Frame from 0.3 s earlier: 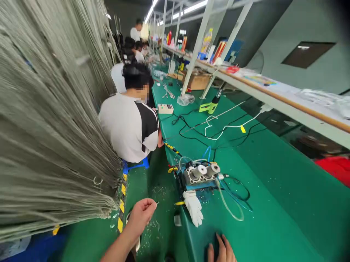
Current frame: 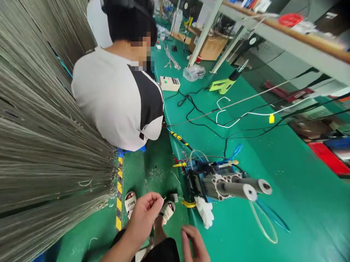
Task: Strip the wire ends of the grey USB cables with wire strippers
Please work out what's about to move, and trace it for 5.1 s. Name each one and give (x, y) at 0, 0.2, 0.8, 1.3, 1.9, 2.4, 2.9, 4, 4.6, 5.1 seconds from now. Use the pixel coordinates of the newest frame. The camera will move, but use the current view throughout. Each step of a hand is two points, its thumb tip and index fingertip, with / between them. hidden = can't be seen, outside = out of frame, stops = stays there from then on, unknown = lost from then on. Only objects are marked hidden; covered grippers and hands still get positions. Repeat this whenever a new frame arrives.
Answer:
grey USB cable: (161, 200) (157, 193) (153, 185) (153, 187) (155, 188) (157, 189) (155, 189) (169, 193) (165, 193) (163, 193)
left hand: (165, 197)/(161, 206) (158, 188)/(158, 196) (152, 184)/(153, 190) (152, 184)/(153, 193) (156, 190)/(155, 197) (157, 190)/(156, 200) (157, 189)/(157, 196) (172, 194)/(172, 200) (166, 194)/(167, 200) (164, 193)/(164, 198)

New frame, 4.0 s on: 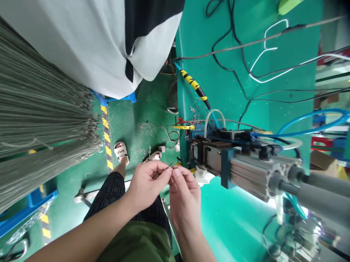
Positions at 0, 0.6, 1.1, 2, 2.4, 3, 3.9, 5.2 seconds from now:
grey USB cable: (169, 168) (162, 168) (159, 167) (158, 167) (164, 162) (196, 153) (170, 138) (200, 149)
left hand: (172, 169)/(172, 176) (163, 169)/(165, 177) (160, 167)/(160, 173) (161, 168)/(159, 171) (165, 161)/(161, 169) (196, 155)/(194, 158) (169, 140)/(167, 145) (198, 149)/(197, 155)
right hand: (176, 169)/(176, 167) (172, 165)/(171, 168) (166, 163)/(165, 166) (165, 162)/(162, 163) (193, 190)/(188, 190) (213, 191)/(218, 189) stops

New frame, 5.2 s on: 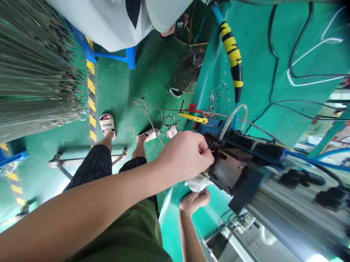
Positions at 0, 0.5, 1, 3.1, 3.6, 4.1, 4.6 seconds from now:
grey USB cable: (211, 152) (212, 152) (212, 151) (209, 149) (204, 157) hidden hidden
left hand: (207, 152)/(204, 158) (208, 152)/(204, 159) (209, 151)/(205, 158) (208, 151)/(206, 157) (205, 159)/(199, 165) unknown

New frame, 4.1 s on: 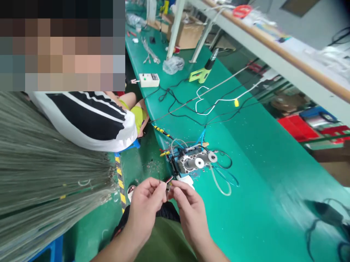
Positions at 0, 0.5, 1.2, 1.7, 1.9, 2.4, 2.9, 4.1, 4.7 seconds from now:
grey USB cable: (166, 185) (193, 199) (216, 227) (245, 250) outside outside hidden hidden hidden
left hand: (165, 181)/(163, 194) (192, 198)/(188, 213) (213, 221)/(202, 253) (245, 250)/outside outside outside unknown
right hand: (176, 191)/(172, 186) (202, 197)/(199, 202) (232, 230)/(225, 239) (265, 258)/outside outside unknown

